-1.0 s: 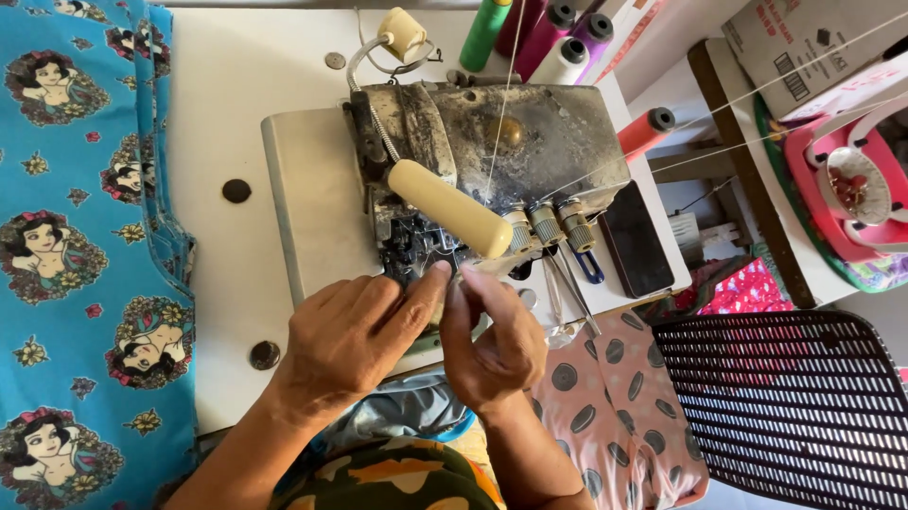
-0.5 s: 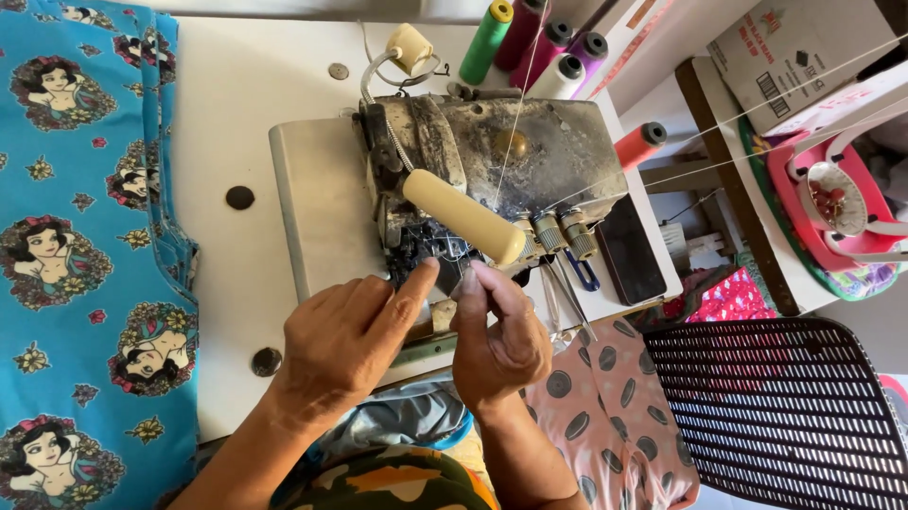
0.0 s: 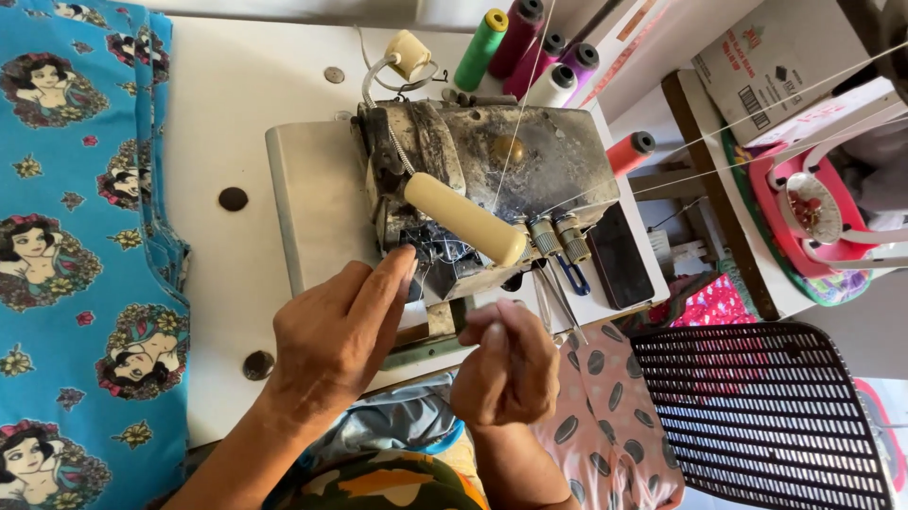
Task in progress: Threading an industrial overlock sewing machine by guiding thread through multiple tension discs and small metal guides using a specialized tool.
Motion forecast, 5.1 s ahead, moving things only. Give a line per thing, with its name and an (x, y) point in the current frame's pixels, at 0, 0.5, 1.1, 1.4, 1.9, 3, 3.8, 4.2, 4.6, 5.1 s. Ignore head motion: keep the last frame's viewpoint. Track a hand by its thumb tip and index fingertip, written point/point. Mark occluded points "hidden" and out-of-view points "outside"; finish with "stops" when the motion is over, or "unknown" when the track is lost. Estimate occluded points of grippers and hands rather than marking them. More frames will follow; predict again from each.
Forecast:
white sewing thread: (443, 288) (405, 270) (408, 250) (407, 248) (417, 253) (431, 276) (433, 259) (429, 258) (433, 267) (449, 268)
left hand: (409, 274)/(407, 248) (384, 270)/(380, 253) (372, 270)/(367, 256) (368, 271)/(366, 255) (385, 287)/(386, 254) (409, 293)/(420, 263) (417, 273)/(420, 238) (418, 259)/(406, 247) (417, 285)/(415, 260) (427, 287)/(428, 266)
right hand: (498, 330)/(501, 313) (405, 282)/(427, 266) (427, 265)/(433, 265) (425, 263)/(429, 262) (429, 265)/(435, 265) (424, 287)/(430, 288) (431, 276)/(441, 278) (430, 276)/(435, 277) (438, 276)/(441, 279) (457, 277)/(455, 283)

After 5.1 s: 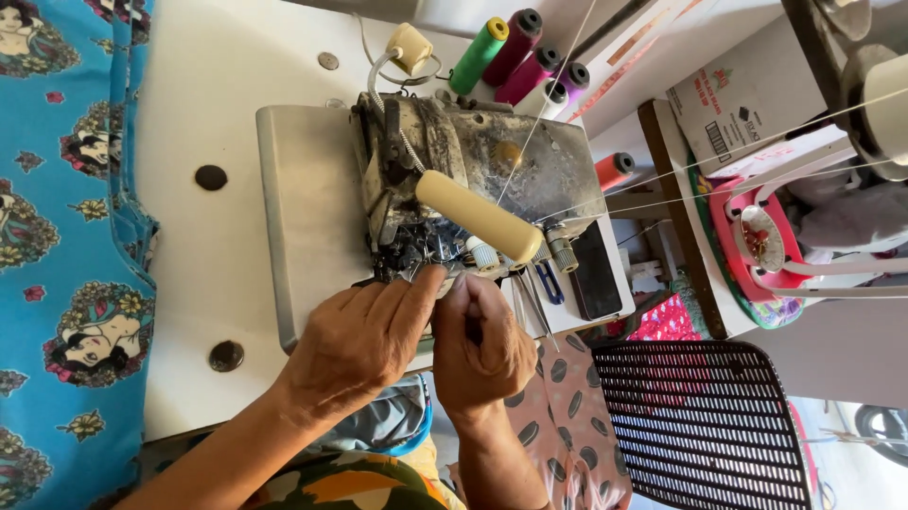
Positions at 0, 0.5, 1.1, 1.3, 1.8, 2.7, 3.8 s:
white sewing thread: (455, 273) (471, 273) (486, 274) (489, 275) (485, 295) (528, 200) (545, 217)
left hand: (429, 291)/(435, 271) (442, 294)/(452, 270) (468, 291)/(475, 269) (464, 293)/(472, 270) (456, 302)/(462, 279) (389, 303)/(389, 287) (392, 316)/(395, 297)
right hand: (463, 283)/(461, 289) (477, 283)/(483, 284) (492, 282)/(492, 284) (500, 287)/(500, 288) (496, 317)/(517, 315) (554, 227)/(571, 210) (568, 128)/(554, 123)

